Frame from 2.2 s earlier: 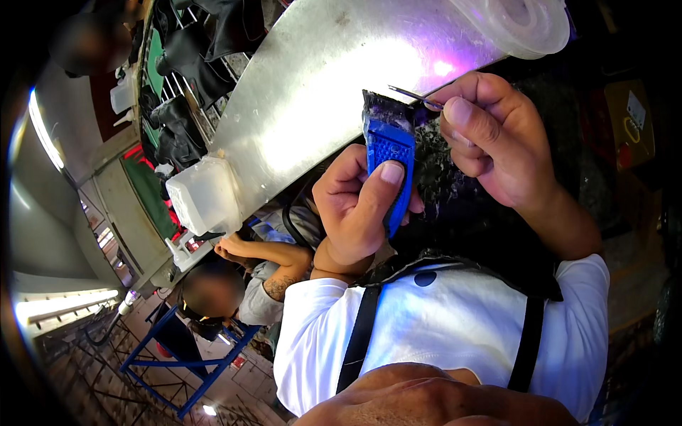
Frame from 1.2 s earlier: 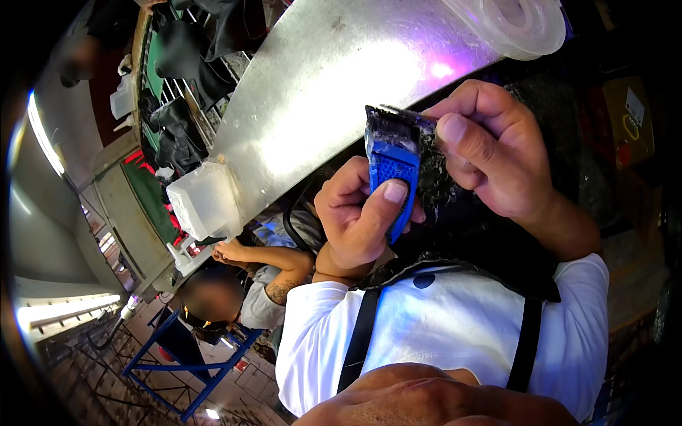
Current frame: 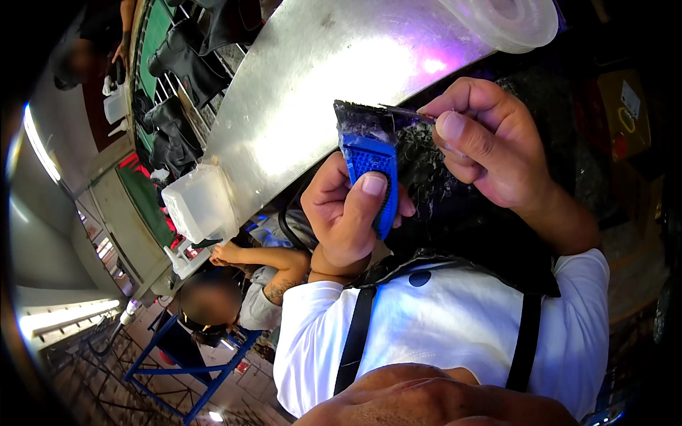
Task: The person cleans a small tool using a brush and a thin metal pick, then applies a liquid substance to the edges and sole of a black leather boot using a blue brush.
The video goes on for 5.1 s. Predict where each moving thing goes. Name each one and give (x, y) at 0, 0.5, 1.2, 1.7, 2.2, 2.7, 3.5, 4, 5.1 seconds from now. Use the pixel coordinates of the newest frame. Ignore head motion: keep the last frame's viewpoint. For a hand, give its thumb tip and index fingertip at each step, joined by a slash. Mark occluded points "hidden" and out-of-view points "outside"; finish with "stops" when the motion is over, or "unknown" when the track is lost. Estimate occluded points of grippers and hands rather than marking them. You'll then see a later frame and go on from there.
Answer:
blue-green handled brush: (369, 165) (372, 170) (371, 172) (375, 173) (374, 174) (373, 175) (362, 187) (355, 194) (333, 210)
thin metal pick (orange utility knife): (410, 114) (409, 122) (412, 124) (408, 122) (409, 125) (407, 124) (391, 131) (390, 131) (364, 174)
left hand: (371, 177)/(387, 167) (374, 181)/(386, 170) (375, 185)/(387, 175) (375, 184)/(388, 179) (379, 191)/(386, 183) (379, 193)/(384, 184) (363, 201)/(373, 190) (353, 209)/(365, 195) (333, 224)/(346, 210)
right hand: (446, 120)/(431, 123) (442, 130)/(429, 128) (447, 132)/(430, 129) (443, 129)/(427, 128) (444, 127)/(426, 131) (440, 132)/(427, 134) (426, 140)/(412, 141) (421, 141)/(410, 142) (394, 183)/(384, 179)

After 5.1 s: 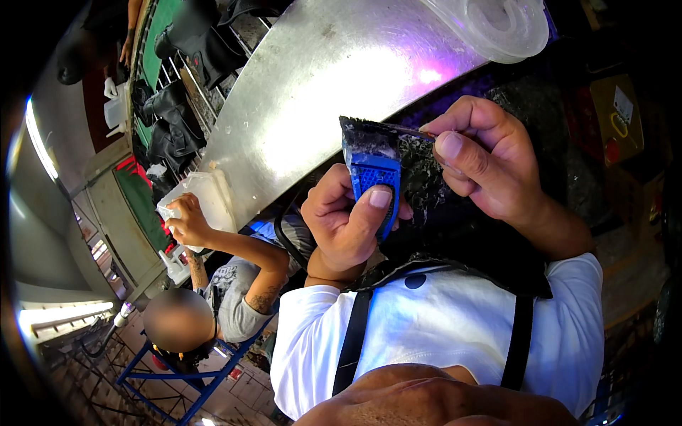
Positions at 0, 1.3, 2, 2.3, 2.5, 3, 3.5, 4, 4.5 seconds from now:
blue-green handled brush: (373, 176) (357, 186) (345, 188) (343, 188) (328, 178) (322, 107) (334, 109) (335, 95) (335, 96)
thin metal pick (orange utility knife): (413, 132) (391, 149) (376, 150) (371, 149) (420, 123) hidden hidden hidden hidden
left hand: (377, 188)/(384, 179) (364, 202)/(369, 191) (348, 202)/(356, 189) (349, 203)/(353, 190) (330, 186)/(341, 172) (323, 109)/(333, 120) (340, 115)/(346, 124) (345, 106)/(349, 117) (345, 107)/(347, 118)
right hand: (448, 139)/(432, 139) (429, 152)/(412, 149) (414, 153)/(402, 151) (412, 152)/(403, 150) (459, 137)/(445, 116) unknown

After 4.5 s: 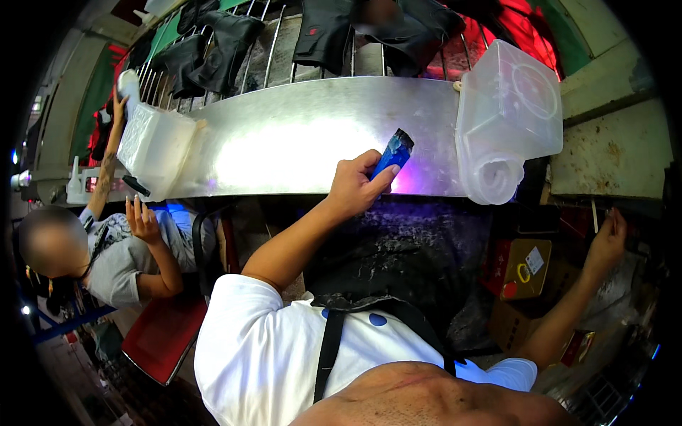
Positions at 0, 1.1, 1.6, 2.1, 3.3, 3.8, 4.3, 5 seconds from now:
blue-green handled brush: (393, 155) (389, 155) (382, 159) (381, 158) (382, 158) (385, 160) (414, 176) (542, 198)
thin metal pick (orange utility knife): (608, 213) (609, 214) (607, 209) (616, 226) (617, 226) (613, 219) stops
left hand: (397, 169)/(385, 177) (392, 168)/(383, 175) (386, 167)/(380, 175) (385, 166)/(379, 173) (384, 165)/(378, 174) (388, 164)/(384, 173) (409, 185)/(408, 200) (413, 179)/(415, 178)
right hand: (612, 214)/(615, 208) (611, 217)/(613, 211) (610, 209)/(611, 206) (615, 222)/(617, 216) (611, 220)/(620, 216) (510, 237)/(507, 240) (415, 222)/(411, 210) (547, 199)/(548, 181)

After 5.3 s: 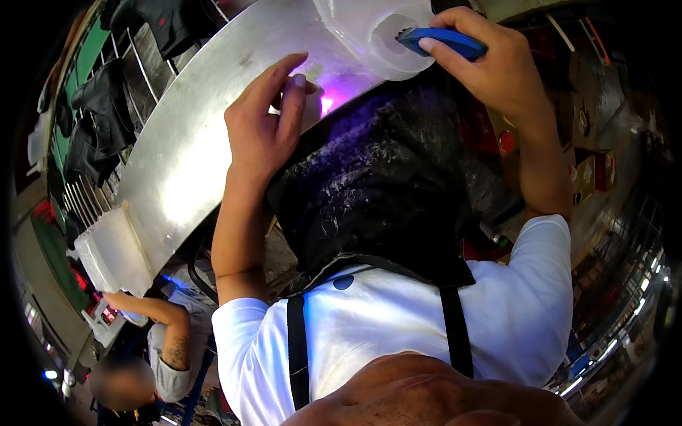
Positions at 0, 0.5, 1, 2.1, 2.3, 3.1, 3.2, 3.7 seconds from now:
blue-green handled brush: (442, 43) (425, 44) (452, 41) (444, 35) (427, 36) (412, 26) (410, 32) (433, 35)
left hand: (298, 78)/(303, 57) (283, 83)/(286, 62) (249, 100)/(252, 85) (247, 96)/(251, 85) (246, 98)/(250, 87) (247, 97)/(250, 85) (248, 97)/(250, 86) (261, 83)/(262, 66)
right hand: (434, 37)/(440, 25) (418, 45)/(423, 29) (465, 58)/(447, 31) (449, 55)/(442, 25) (437, 55)/(422, 27) (442, 57)/(422, 50) (446, 54)/(424, 37) (430, 33)/(430, 17)

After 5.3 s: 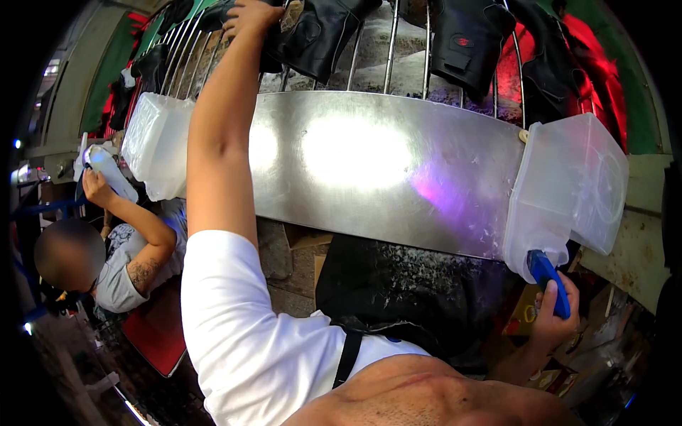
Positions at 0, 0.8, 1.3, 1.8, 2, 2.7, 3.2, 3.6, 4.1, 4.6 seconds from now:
black leather boot: (243, 23) (228, 2) (210, 128) (377, 191) (434, 281) (383, 181) (495, 241) (518, 225) (459, 189) (487, 205)
left hand: (285, 8)/(238, 1) outside (266, 38)/outside (320, 246)/(360, 228) (436, 245)/(467, 218) (430, 148)/(427, 48) (505, 205)/(493, 61) (474, 202)/(493, 115) (418, 213)/(443, 153) (441, 216)/(475, 127)
right hand: (554, 284)/(559, 276) (549, 280)/(555, 272) (555, 268)/(561, 258) (554, 275)/(560, 262) (536, 273)/(548, 260) (541, 270)/(551, 256) (553, 270)/(558, 261) (550, 263)/(555, 258) (548, 276)/(553, 268) (548, 273)/(553, 264)

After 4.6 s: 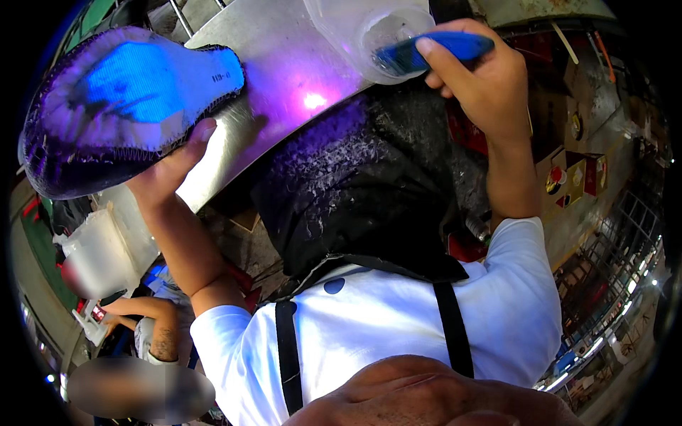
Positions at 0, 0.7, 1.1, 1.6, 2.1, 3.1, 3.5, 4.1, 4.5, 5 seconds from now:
blue-green handled brush: (432, 52) (466, 52) (297, 121) (337, 251) (301, 186) (288, 105) (296, 85) (293, 127) (298, 135) (327, 168)
black leather boot: (130, 106) (193, 184) (214, 184) (216, 187) (202, 181) (202, 170) (203, 167) (204, 171) (205, 170) (209, 177)
left hand: (211, 121)/(137, 56) (211, 182)/(151, 154) (258, 213)/(222, 224) (255, 209)/(227, 238) (245, 213)/(207, 233) (257, 208)/(224, 242) (258, 209)/(226, 243) (257, 206)/(225, 243) (262, 209)/(230, 244) (254, 218)/(233, 241)
right hand: (422, 47)/(422, 34) (487, 53)/(471, 45) (346, 112)/(308, 117) (355, 242)/(326, 223) (316, 190)/(293, 161) (282, 121)/(270, 101) (280, 100)/(274, 78) (297, 143)/(275, 120) (308, 152)/(279, 134) (339, 180)/(310, 159)

